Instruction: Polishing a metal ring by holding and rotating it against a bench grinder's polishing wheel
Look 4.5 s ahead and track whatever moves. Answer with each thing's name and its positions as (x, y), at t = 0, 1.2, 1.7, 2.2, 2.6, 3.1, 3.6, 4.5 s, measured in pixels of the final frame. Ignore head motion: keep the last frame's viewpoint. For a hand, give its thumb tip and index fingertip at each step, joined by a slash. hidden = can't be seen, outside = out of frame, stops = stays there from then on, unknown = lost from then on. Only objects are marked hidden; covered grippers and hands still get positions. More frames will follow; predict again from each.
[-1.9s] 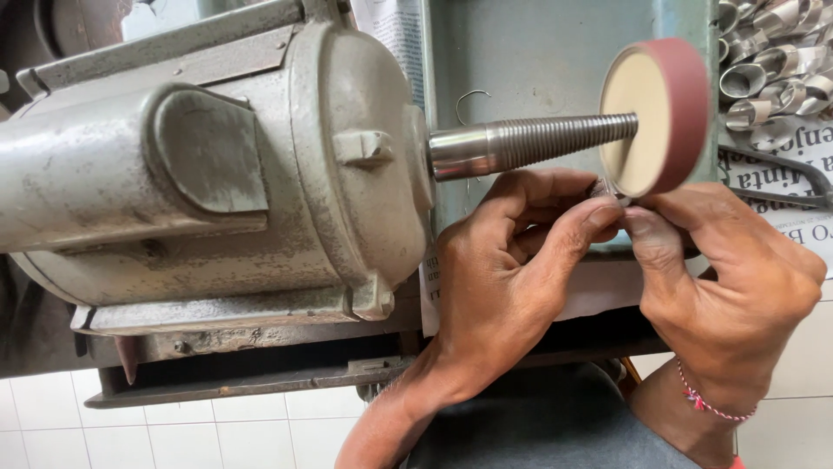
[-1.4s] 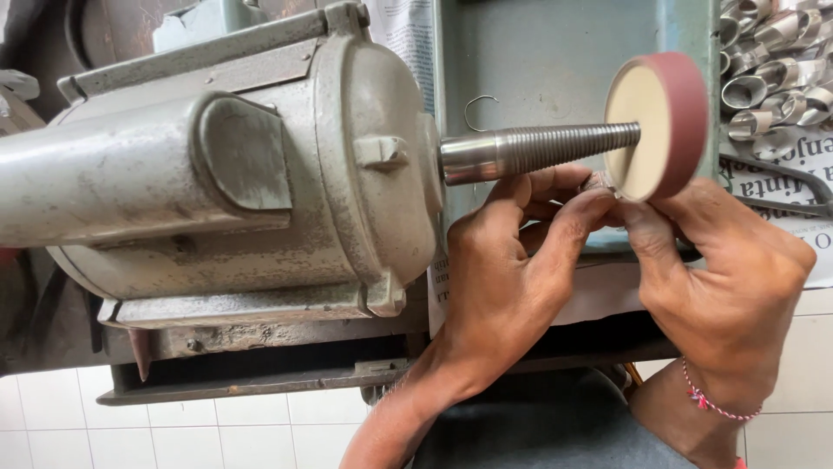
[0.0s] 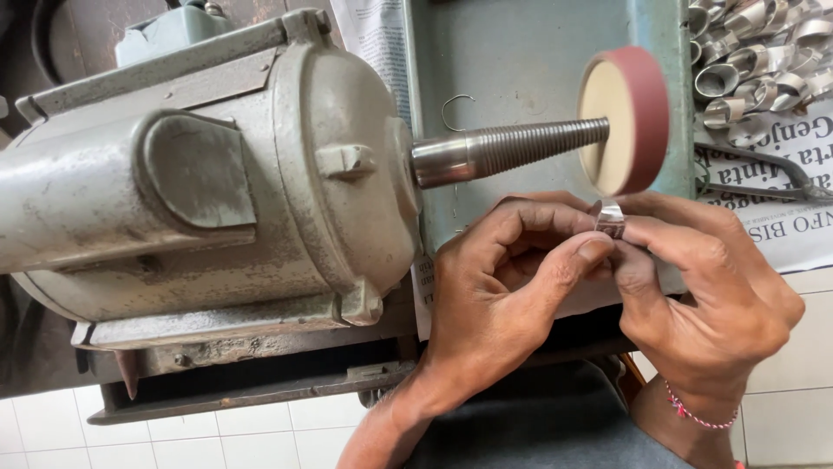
silver metal ring: (609, 219) (607, 212) (592, 229) (586, 206) (579, 201) (581, 194) (581, 193) (575, 216)
left hand: (595, 243)/(591, 231) (594, 231)/(594, 225) (592, 255)/(575, 230) (567, 221)/(568, 194) (557, 214)/(558, 188) (562, 209)/(566, 183) (565, 206)/(563, 182) (552, 236)/(551, 211)
right hand: (629, 239)/(628, 220) (635, 229)/(630, 215) (631, 243)/(635, 225) (616, 202)/(617, 205) (607, 198)/(610, 205) (610, 189)/(614, 205) (610, 189)/(618, 202) (602, 210)/(603, 209)

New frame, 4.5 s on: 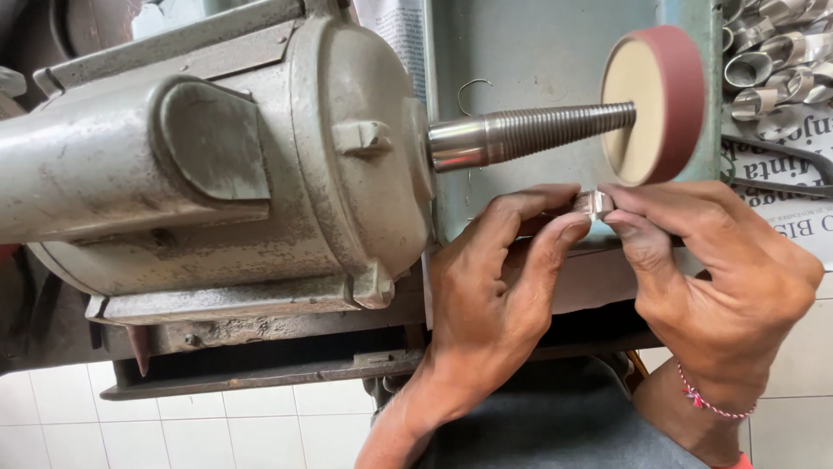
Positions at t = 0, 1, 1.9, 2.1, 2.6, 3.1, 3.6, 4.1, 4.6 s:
silver metal ring: (594, 205) (604, 185) (602, 174) (601, 173) (597, 216) (596, 219) (605, 193) (606, 179) (604, 174)
left hand: (570, 224)/(569, 198) (587, 201)/(580, 173) (589, 188)/(586, 168) (587, 184)/(583, 167) (578, 235)/(568, 204) (581, 240)/(567, 207) (585, 212)/(576, 190) (584, 198)/(584, 171) (587, 190)/(587, 163)
right hand: (621, 200)/(623, 198) (620, 196)/(630, 187) (623, 182)/(633, 180) (621, 180)/(630, 174) (620, 211)/(626, 200) (623, 218)/(623, 199) (622, 207)/(632, 186) (618, 188)/(633, 183) (618, 183)/(631, 178)

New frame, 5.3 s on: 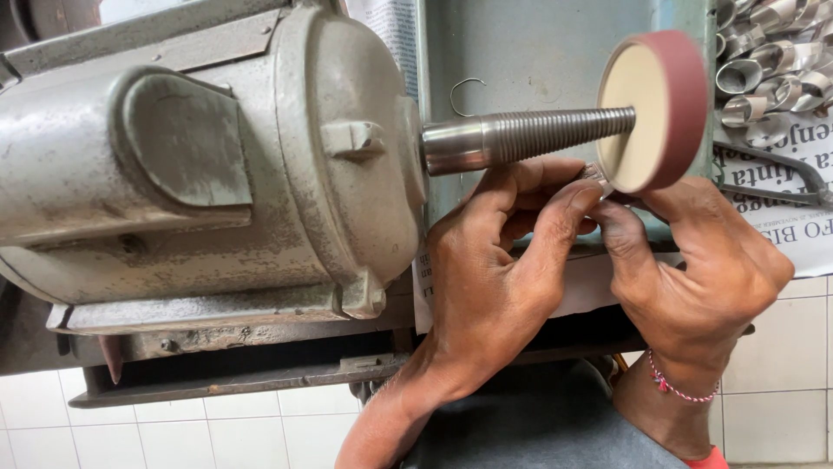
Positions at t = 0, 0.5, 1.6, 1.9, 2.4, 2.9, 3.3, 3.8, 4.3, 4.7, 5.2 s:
silver metal ring: (597, 179) (600, 181) (601, 258) (596, 265) (598, 257) (610, 218) (608, 200) (609, 194) (607, 191) (605, 186) (604, 185)
left hand: (583, 193)/(581, 171) (587, 194)/(587, 176) (593, 283)/(575, 259) (591, 294)/(568, 268) (590, 285)/(577, 260) (592, 231)/(582, 209) (593, 217)/(583, 193) (595, 211)/(588, 189) (595, 201)/(589, 182) (593, 197)/(591, 182) (592, 192)/(591, 180)
right hand: (613, 189)/(626, 188) (615, 195)/(630, 185) (628, 248)/(616, 233) (615, 260)/(611, 236) (622, 270)/(620, 236) (620, 238)/(638, 203) (616, 213)/(638, 199) (619, 206)/(637, 191) (623, 205)/(634, 188) (623, 202)/(634, 185) (613, 198)/(629, 190)

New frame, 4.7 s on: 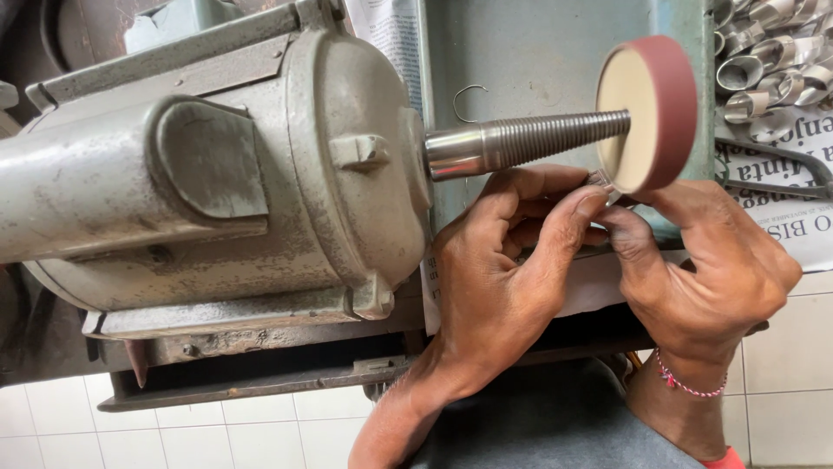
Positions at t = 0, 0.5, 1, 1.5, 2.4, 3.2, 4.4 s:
silver metal ring: (604, 186) (603, 185) (604, 209) (605, 238) (604, 206) (608, 190) (627, 223)
left hand: (590, 197)/(589, 183) (588, 193)/(589, 181) (588, 228)/(576, 207) (602, 266)/(581, 241) (590, 226)/(585, 200) (593, 205)/(592, 179) (616, 244)/(603, 232)
right hand: (623, 201)/(634, 184) (613, 197)/(630, 189) (618, 221)/(632, 203) (631, 240)/(626, 213) (618, 222)/(633, 205) (619, 194)/(635, 188) (650, 232)/(657, 221)

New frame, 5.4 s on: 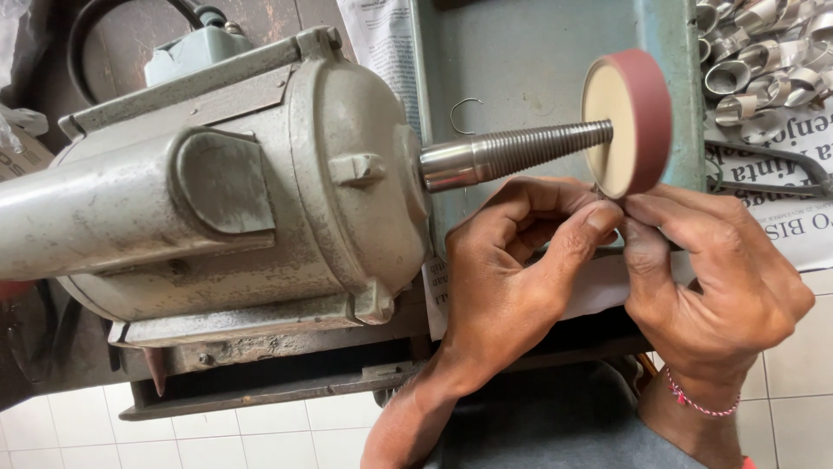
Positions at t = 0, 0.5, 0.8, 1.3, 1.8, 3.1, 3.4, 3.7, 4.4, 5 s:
silver metal ring: (607, 198) (613, 232) (609, 237) (609, 208) (611, 203) (595, 256) (594, 243) (592, 211) (595, 195) (592, 191)
left hand: (603, 210)/(596, 210) (605, 264)/(601, 245) (610, 265)/(607, 247) (602, 229)/(611, 215) (600, 218)/(612, 206) (588, 283)/(587, 259) (595, 271)/(577, 200) (598, 234)/(588, 189) (600, 213)/(594, 174) (598, 215)/(594, 178)
right hand: (644, 202)/(641, 200) (640, 250)/(642, 227) (643, 245)/(638, 240) (636, 225)/(633, 212) (641, 212)/(635, 205) (626, 267)/(626, 263) (631, 254)/(622, 252) (629, 222)/(617, 213) (651, 198)/(632, 198) (646, 199)/(633, 191)

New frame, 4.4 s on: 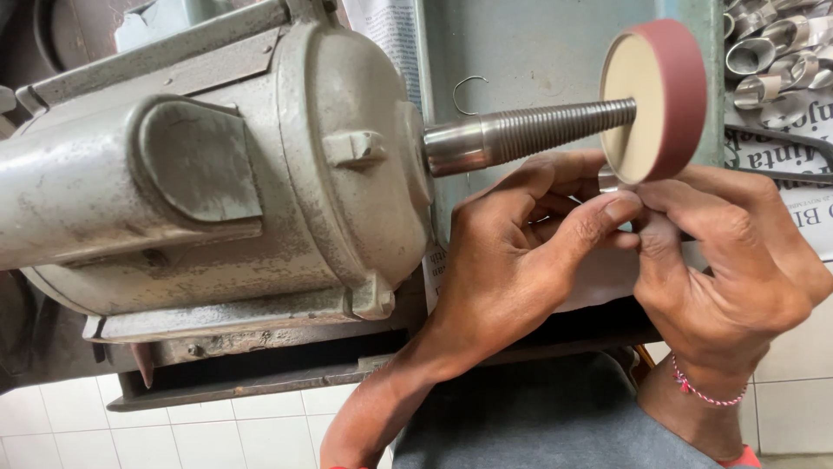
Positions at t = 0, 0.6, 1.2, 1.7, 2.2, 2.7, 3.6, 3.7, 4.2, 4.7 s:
silver metal ring: (610, 181) (608, 177) (609, 187) (611, 184) (608, 178) (608, 195) (613, 242) (611, 242) (620, 215) (616, 190)
left hand: (619, 202)/(612, 159) (617, 203)/(612, 162) (608, 218)/(610, 171) (617, 205)/(626, 170) (614, 206)/(615, 153) (609, 223)/(609, 171) (619, 269)/(618, 211) (615, 268)/(615, 210) (621, 246)/(620, 194) (618, 217)/(618, 174)
right hand: (669, 185)/(650, 185) (664, 186)/(651, 178) (656, 184)/(645, 194) (661, 182)/(652, 189) (656, 180)/(649, 184) (640, 197)/(631, 191) (637, 257)/(632, 241) (636, 256)/(630, 244) (658, 245)/(643, 217) (661, 199)/(643, 190)

